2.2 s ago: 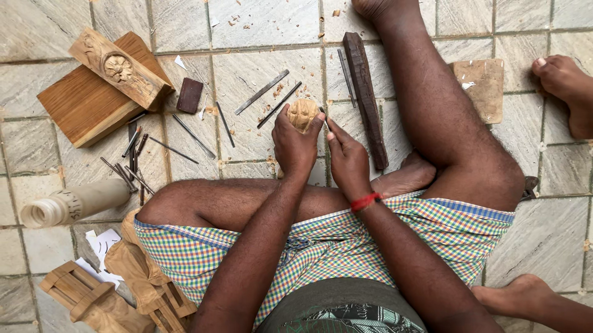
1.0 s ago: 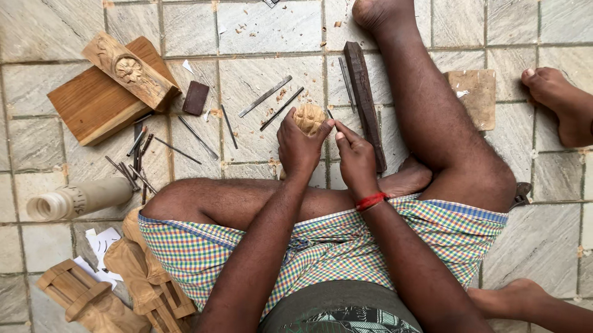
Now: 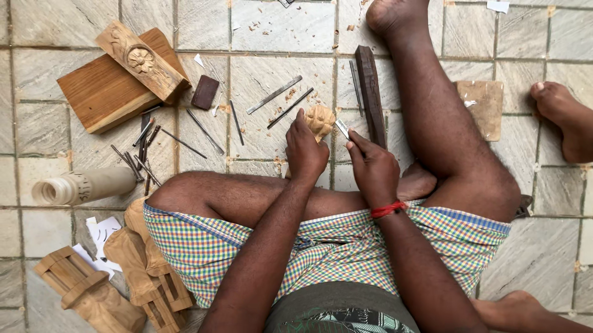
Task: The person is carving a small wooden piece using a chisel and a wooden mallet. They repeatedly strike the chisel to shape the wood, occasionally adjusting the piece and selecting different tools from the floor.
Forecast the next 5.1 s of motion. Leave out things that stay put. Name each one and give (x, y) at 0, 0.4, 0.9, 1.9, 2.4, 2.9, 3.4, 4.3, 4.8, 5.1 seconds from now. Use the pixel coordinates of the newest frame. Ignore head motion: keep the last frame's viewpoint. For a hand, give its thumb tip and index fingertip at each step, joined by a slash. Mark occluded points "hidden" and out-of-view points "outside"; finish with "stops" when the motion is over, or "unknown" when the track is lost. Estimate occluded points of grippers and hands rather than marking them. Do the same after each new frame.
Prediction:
carved wooden paw-shaped leg: (319, 124) (317, 124) (312, 148) stops
long dark wooden mallet: (372, 102) (372, 102) (372, 102) (368, 108) (378, 111) (394, 98) (398, 100) (395, 99) (392, 92) (413, 88)
wide flat steel chisel: (344, 130) (339, 131) (365, 128) (352, 145) stops
slim grey steel chisel: (206, 130) (206, 130) (206, 130) (213, 152) (295, 102) (341, 87) (350, 96) (346, 89) (347, 90) (342, 94)
left hand: (322, 143)/(298, 109) (321, 142)/(299, 110) (255, 116)/(262, 106) (216, 142)/(210, 149) (299, 114)/(289, 100) (340, 106)/(341, 103) (340, 111)/(344, 111) (342, 109)/(343, 107) stops
right hand: (349, 144)/(352, 130) (345, 145)/(346, 134) (371, 142)/(373, 130) (361, 156)/(380, 131) (367, 143)/(378, 125) (400, 149)/(420, 117) (411, 153)/(445, 112) (418, 143)/(445, 100) (416, 153)/(431, 105) (429, 157)/(445, 108)

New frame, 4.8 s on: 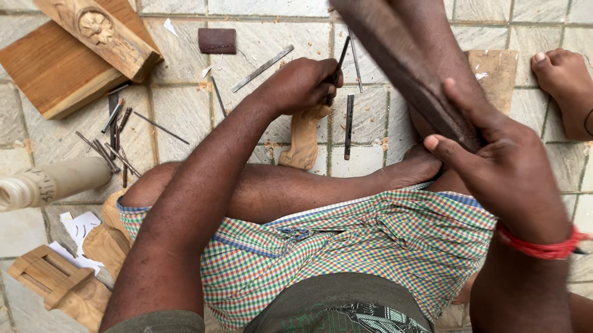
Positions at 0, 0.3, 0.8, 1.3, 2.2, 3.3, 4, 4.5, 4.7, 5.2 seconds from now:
long dark wooden mallet: (408, 69) (422, 67) (429, 88) (398, 88) (326, 118) (324, 143) (314, 142) (322, 125) (401, 85) (402, 98)
slim grey steel chisel: (340, 63) (336, 68) (319, 78) (322, 85) hidden hidden hidden hidden (305, 76) (314, 70)
left hand: (335, 87)/(335, 84) (331, 86)/(332, 86) (321, 97)/(322, 90) (323, 103)/(323, 92) (319, 118)/(323, 106) (318, 86)/(315, 81) (314, 115)/(314, 98) (314, 107)/(313, 108) (315, 89)/(308, 80) (314, 87)/(311, 79)
right hand: (423, 140)/(443, 81) (439, 144)/(460, 84) (434, 164)/(457, 119) (410, 177)/(443, 125) (361, 192)/(368, 162) (349, 207)/(360, 170) (348, 210)/(358, 178) (352, 191)/(358, 159) (384, 168)/(421, 128) (392, 154)/(414, 125)

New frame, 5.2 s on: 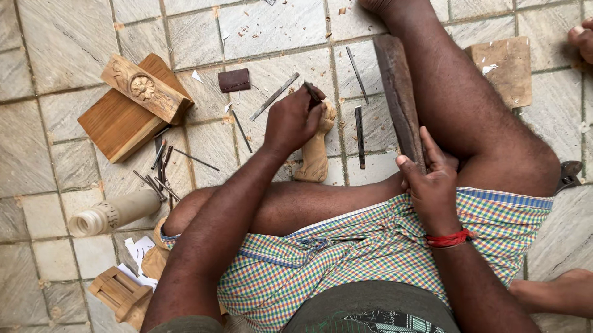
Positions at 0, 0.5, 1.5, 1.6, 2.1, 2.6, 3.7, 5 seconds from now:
long dark wooden mallet: (401, 106) (400, 109) (345, 101) (340, 104) (393, 102) (383, 96) (386, 91) (390, 96)
slim grey steel chisel: (313, 94) (299, 107) hidden hidden (244, 122) (234, 120) stops
slim black steel chisel: (300, 92) (300, 92) (300, 92) (300, 92) (300, 92) (300, 92) (335, 77) (337, 82)
left hand: (321, 107)/(318, 100) (318, 112)/(312, 110) (323, 110)/(318, 100) (321, 110)/(317, 102) (256, 125)/(254, 119) (283, 119)/(275, 111) (328, 97)/(331, 91) (328, 109)/(328, 94)
right hand: (400, 160)/(421, 130) (399, 159)/(421, 130) (374, 174)/(390, 140) (376, 173)/(388, 140) (397, 145)/(414, 120) (391, 133)/(399, 117) (385, 136)/(408, 103) (377, 144)/(409, 98)

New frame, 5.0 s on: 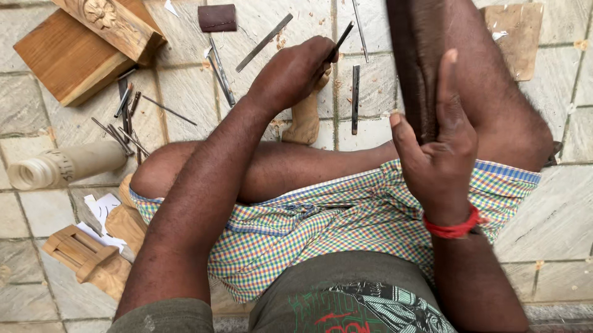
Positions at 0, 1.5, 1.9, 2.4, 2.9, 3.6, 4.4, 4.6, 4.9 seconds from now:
long dark wooden mallet: (417, 60) (424, 62) (374, 63) (354, 50) (352, 52) (373, 37) (391, 33) (415, 43) (413, 46)
slim black steel chisel: (338, 44) (326, 54) (324, 57) (326, 61) (321, 56) (319, 45) (310, 64) (278, 54) (300, 36)
left hand: (328, 75)/(330, 57) (318, 72)/(318, 65) (313, 75)/(318, 69) (311, 75)/(316, 69) (312, 74)/(314, 66) (311, 72)/(311, 68) (310, 84)/(309, 85) (281, 72)/(281, 70) (303, 53)/(301, 50)
right hand: (390, 117)/(443, 64) (405, 124)/(454, 74) (380, 128)/(409, 69) (380, 131)/(394, 65) (390, 126)/(392, 66) (400, 102)/(403, 33) (429, 106)/(435, 35) (425, 112)/(443, 45) (417, 112)/(441, 49)

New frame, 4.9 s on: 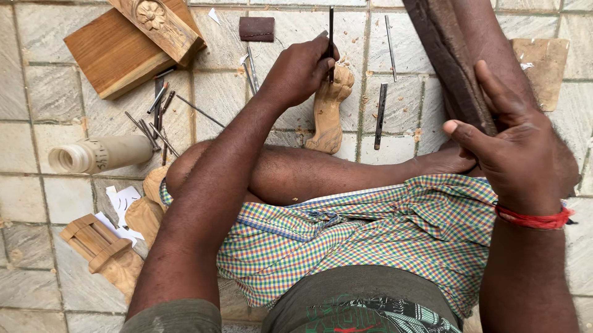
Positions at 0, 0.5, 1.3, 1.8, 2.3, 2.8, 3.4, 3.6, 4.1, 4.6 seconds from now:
long dark wooden mallet: (451, 63) (435, 61) (401, 61) (360, 56) (385, 56) (423, 55) (415, 55) (416, 51) (412, 51) (410, 50)
slim black steel chisel: (331, 44) (322, 49) (328, 53) (331, 67) (330, 54) (333, 47) (278, 84) (278, 79) stops
left hand: (333, 61)/(330, 58) (334, 65)/(331, 62) (328, 72)/(329, 68) (328, 80)/(329, 73) (328, 80)/(323, 76) (328, 74)/(319, 84) (285, 80)/(278, 89) (284, 59)/(273, 64) (263, 41)/(257, 31) (289, 84)/(284, 77)
right hand: (449, 128)/(480, 68) (430, 115)/(461, 50) (392, 111)/(422, 62) (386, 124)/(406, 75) (413, 124)/(432, 77) (421, 100)/(450, 72) (409, 110)/(441, 88) (410, 111)/(445, 85) (405, 111)/(439, 85) (403, 112)/(437, 82)

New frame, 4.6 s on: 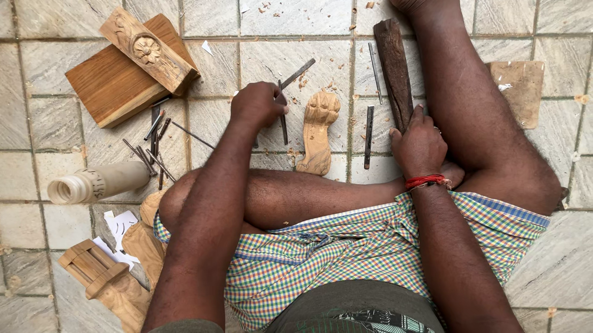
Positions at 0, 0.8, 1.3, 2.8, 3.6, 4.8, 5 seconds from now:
long dark wooden mallet: (395, 78) (400, 78) (396, 79) (425, 90) (423, 82) (410, 106) (403, 109)
slim grey steel chisel: (255, 141) (255, 141) (255, 141) (329, 81) (332, 84) (329, 98) (332, 102)
left hand: (283, 110)/(278, 103) (230, 106)/(223, 106) (262, 128)/(242, 119) (329, 91)/(329, 82) (327, 97)/(328, 89) (324, 108)/(321, 102) (322, 110)/(320, 106)
right hand: (391, 134)/(422, 106) (394, 135)/(422, 108) (393, 136)/(420, 110) (408, 108)/(435, 63) (409, 102)/(423, 71) (404, 148)/(440, 109) (397, 156)/(439, 120)

